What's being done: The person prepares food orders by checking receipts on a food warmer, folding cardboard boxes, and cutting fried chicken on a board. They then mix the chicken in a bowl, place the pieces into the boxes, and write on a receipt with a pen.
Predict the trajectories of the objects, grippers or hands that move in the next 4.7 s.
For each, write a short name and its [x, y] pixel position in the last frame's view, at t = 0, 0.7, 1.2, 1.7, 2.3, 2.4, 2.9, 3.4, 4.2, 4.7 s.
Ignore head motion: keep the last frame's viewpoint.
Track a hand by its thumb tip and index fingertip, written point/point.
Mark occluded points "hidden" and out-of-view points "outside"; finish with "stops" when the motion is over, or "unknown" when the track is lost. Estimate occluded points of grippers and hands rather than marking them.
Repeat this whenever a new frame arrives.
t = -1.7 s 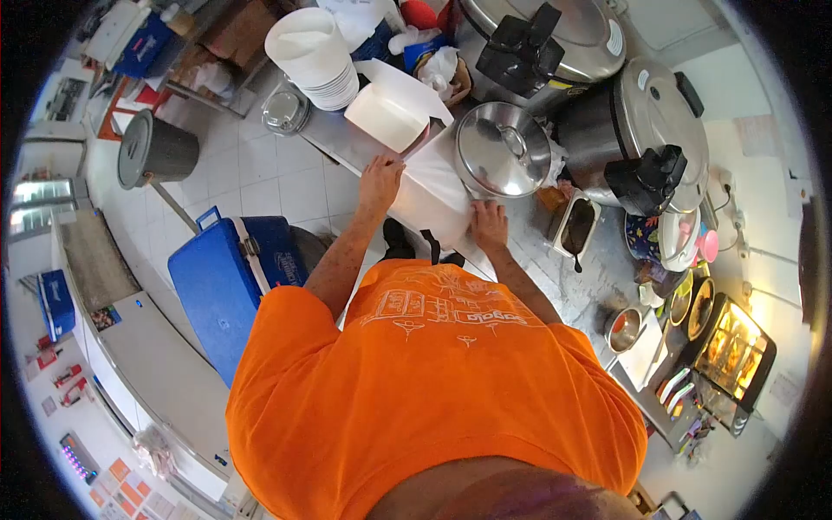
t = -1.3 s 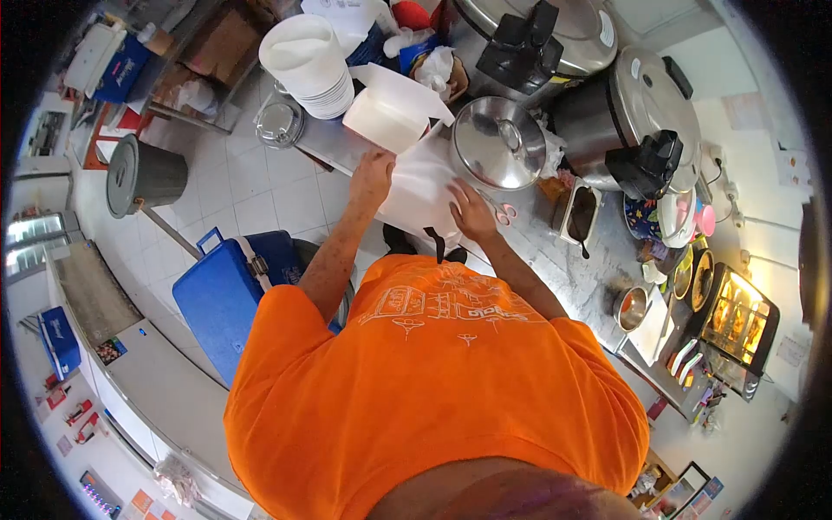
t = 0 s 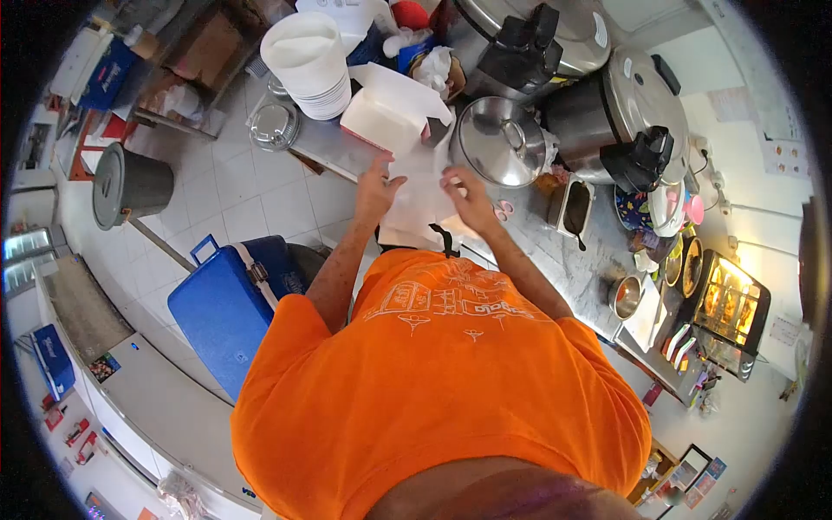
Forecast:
white wrapping paper sheet: [419, 198] [367, 197] [604, 258] [649, 397] [657, 424] [657, 425] [663, 403] [676, 365] [664, 349] [663, 347]
left hand: [401, 179]/[387, 159] [358, 174]/[365, 144] [572, 283]/[572, 229] [669, 373]/[682, 353] [668, 410]/[670, 406] [669, 413]/[669, 409] [673, 386]/[670, 384] [678, 357]/[678, 352] [668, 351]/[670, 348] [663, 355]/[667, 349]
right hand: [449, 180]/[450, 177] [417, 164]/[416, 142] [618, 298]/[616, 285] [655, 421]/[659, 419] [664, 441]/[663, 440] [662, 442]/[662, 439] [667, 417]/[665, 415] [683, 376]/[680, 373] [672, 352]/[669, 351] [669, 353]/[672, 350]

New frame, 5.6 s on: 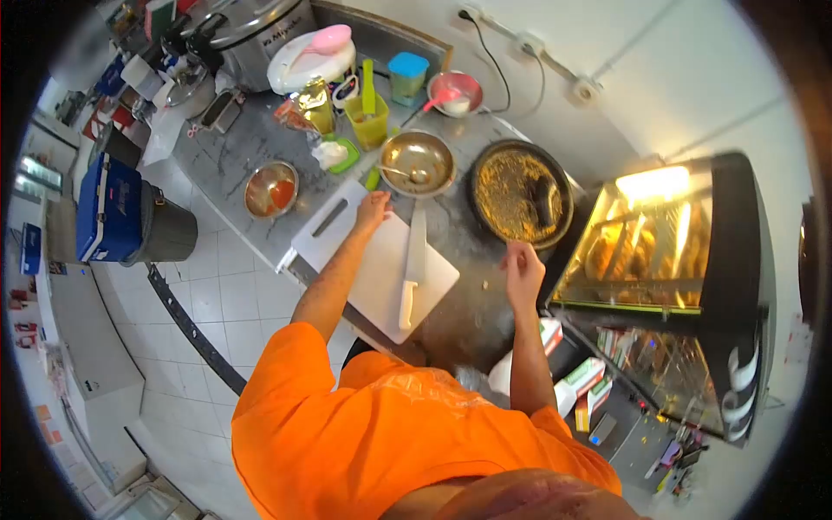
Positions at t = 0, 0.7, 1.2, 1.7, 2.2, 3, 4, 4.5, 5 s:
small steel bowl with pink spoon: [455, 94] [461, 99] [429, 153] [471, 113] stops
wide steel bowl: [417, 164] [417, 164] [415, 167] [464, 125] stops
left hand: [389, 193]/[386, 194] [248, 214]/[241, 225] [257, 219]/[260, 224] [329, 190]/[318, 183] [332, 219]/[319, 210] [272, 296]/[272, 299] [431, 468]/[438, 460] [579, 474]/[577, 469] [661, 401]/[655, 401]
right hand: [513, 251]/[509, 247] [481, 112]/[479, 119] [460, 153]/[457, 161] [479, 131]/[482, 142] [421, 325]/[426, 328] [328, 302]/[332, 287] [436, 493]/[443, 485] [532, 509]/[532, 504] [678, 453]/[677, 450]

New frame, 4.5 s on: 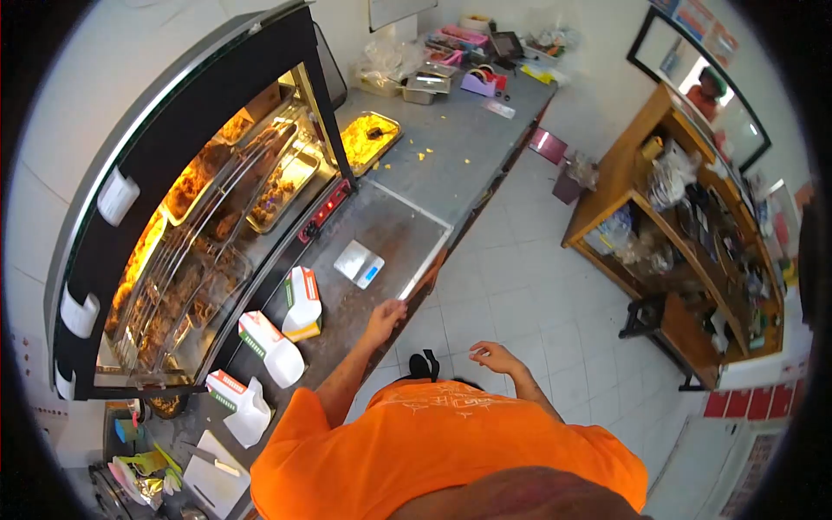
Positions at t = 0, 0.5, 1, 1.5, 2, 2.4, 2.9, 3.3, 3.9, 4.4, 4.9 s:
steel tray of yellow food: [365, 140] [361, 138] [356, 123] [356, 123] [356, 123] [356, 123] [356, 123] hidden hidden hidden hidden
sliding glass warmer door: [175, 299] [175, 299] [175, 299] [175, 299] [175, 299] [175, 299] [178, 297] [212, 254] hidden hidden hidden
fried chicken piece: hidden hidden hidden hidden hidden hidden hidden hidden hidden [129, 279] [202, 470]
left hand: [401, 307]/[403, 303] [357, 151]/[372, 151] [362, 138]/[367, 153] [429, 113]/[422, 111] [458, 316]/[456, 320] [312, 433]/[300, 436] [161, 362]/[147, 384] [200, 371]/[174, 362] outside outside/[274, 518] outside/[219, 519]
right hand: [471, 356]/[472, 349] [436, 90]/[432, 93] [377, 68]/[377, 72] [413, 93]/[399, 105] [375, 317]/[354, 346] [331, 435]/[327, 431] [269, 408]/[273, 404] [149, 360]/[151, 342] [131, 229]/[136, 208] [119, 285]/[124, 262] [204, 478]/[203, 467]

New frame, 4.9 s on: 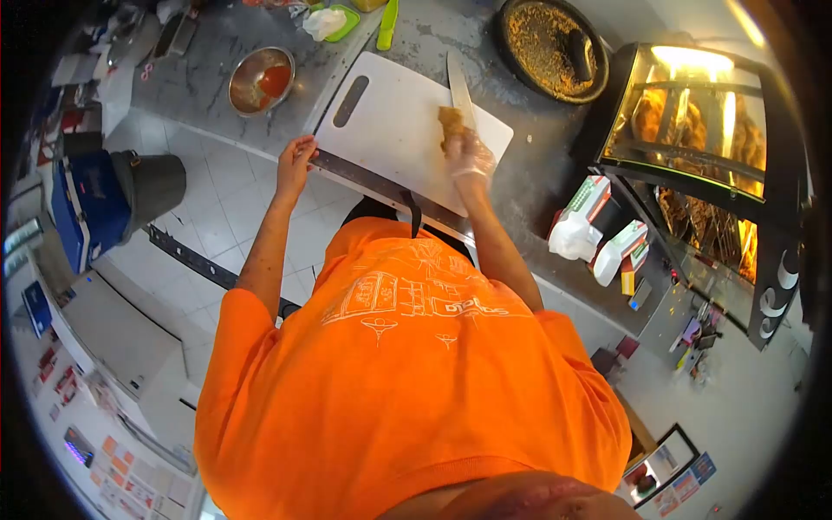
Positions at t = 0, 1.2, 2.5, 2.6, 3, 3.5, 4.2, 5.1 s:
white-handled kitchen knife: [460, 94] [412, 131] [454, 112] [459, 120] [434, 157] [437, 149] [454, 149] [478, 135]
fried chicken piece: [451, 125] [418, 139] [430, 156] [256, 87] stops
left hand: [314, 145]/[315, 140] [442, 87]/[433, 86] [327, 134]/[332, 138] [334, 133]/[338, 136] [446, 106]/[444, 103] [470, 116]/[466, 110] [488, 118]/[485, 114] [396, 115]/[393, 115]
right hand: [451, 141]/[462, 131] [429, 163]/[438, 172] [441, 151]/[436, 132] [466, 154]/[467, 138] [442, 181]/[445, 180] [435, 192]/[441, 181] [450, 178]/[454, 184] [466, 155]/[483, 141]

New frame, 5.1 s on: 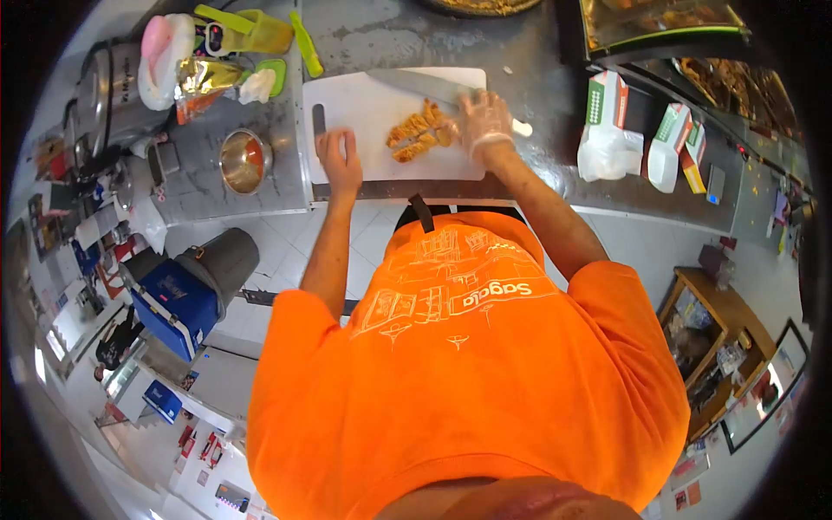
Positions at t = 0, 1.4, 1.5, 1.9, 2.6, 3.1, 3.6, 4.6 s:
left hand: [352, 134]/[350, 135] [222, 237]/[229, 230] [210, 236]/[217, 229] [184, 229]/[193, 217] [226, 235]/[237, 226] [269, 207]/[281, 201] [289, 200]/[300, 194] [265, 194]/[277, 189]
right hand: [445, 126]/[457, 101] [242, 149]/[233, 143] [358, 14]/outside unknown

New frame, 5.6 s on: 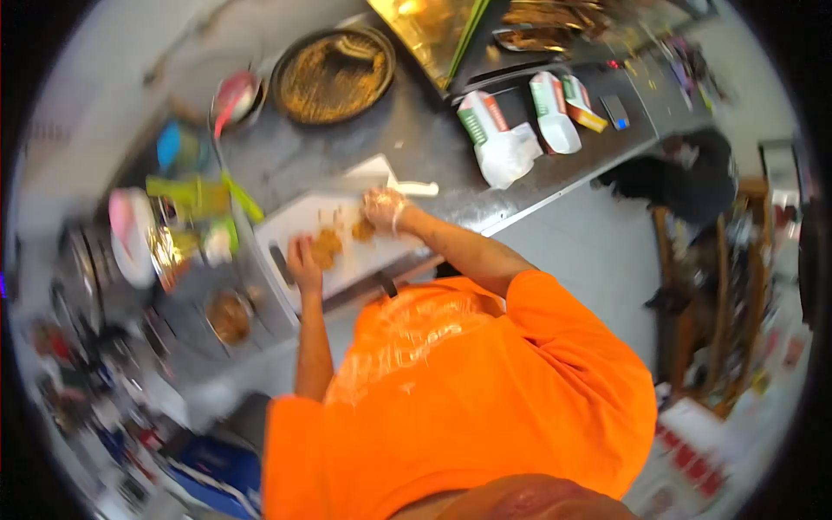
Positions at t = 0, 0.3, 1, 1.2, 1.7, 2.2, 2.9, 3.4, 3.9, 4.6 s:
white-handled kitchen knife: [382, 186] [382, 186] [382, 186] [382, 186] [382, 186] [382, 186] [355, 235] [360, 231] [366, 213] [372, 204]
small fried chicken piece: [364, 227] [452, 145] hidden hidden hidden hidden hidden hidden hidden hidden
fried chicken piece: hidden hidden hidden hidden [551, 46] [371, 227] stops
left hand: [301, 239]/[309, 238] [312, 261]/[322, 265] [364, 269]/[372, 279] [353, 275]/[361, 285] [287, 300]/[298, 303] [288, 303]/[298, 303] [357, 196]/[353, 195] [354, 187]/[351, 186] [346, 163]/[345, 162] [361, 152]/[357, 153]
right hand: [375, 220]/[373, 210] [455, 156]/[466, 140] outside outside [566, 60]/[566, 52] [385, 209]/[383, 198] [381, 263]/[393, 257] [378, 253]/[384, 240] [381, 226]/[393, 223] [387, 219]/[397, 219]

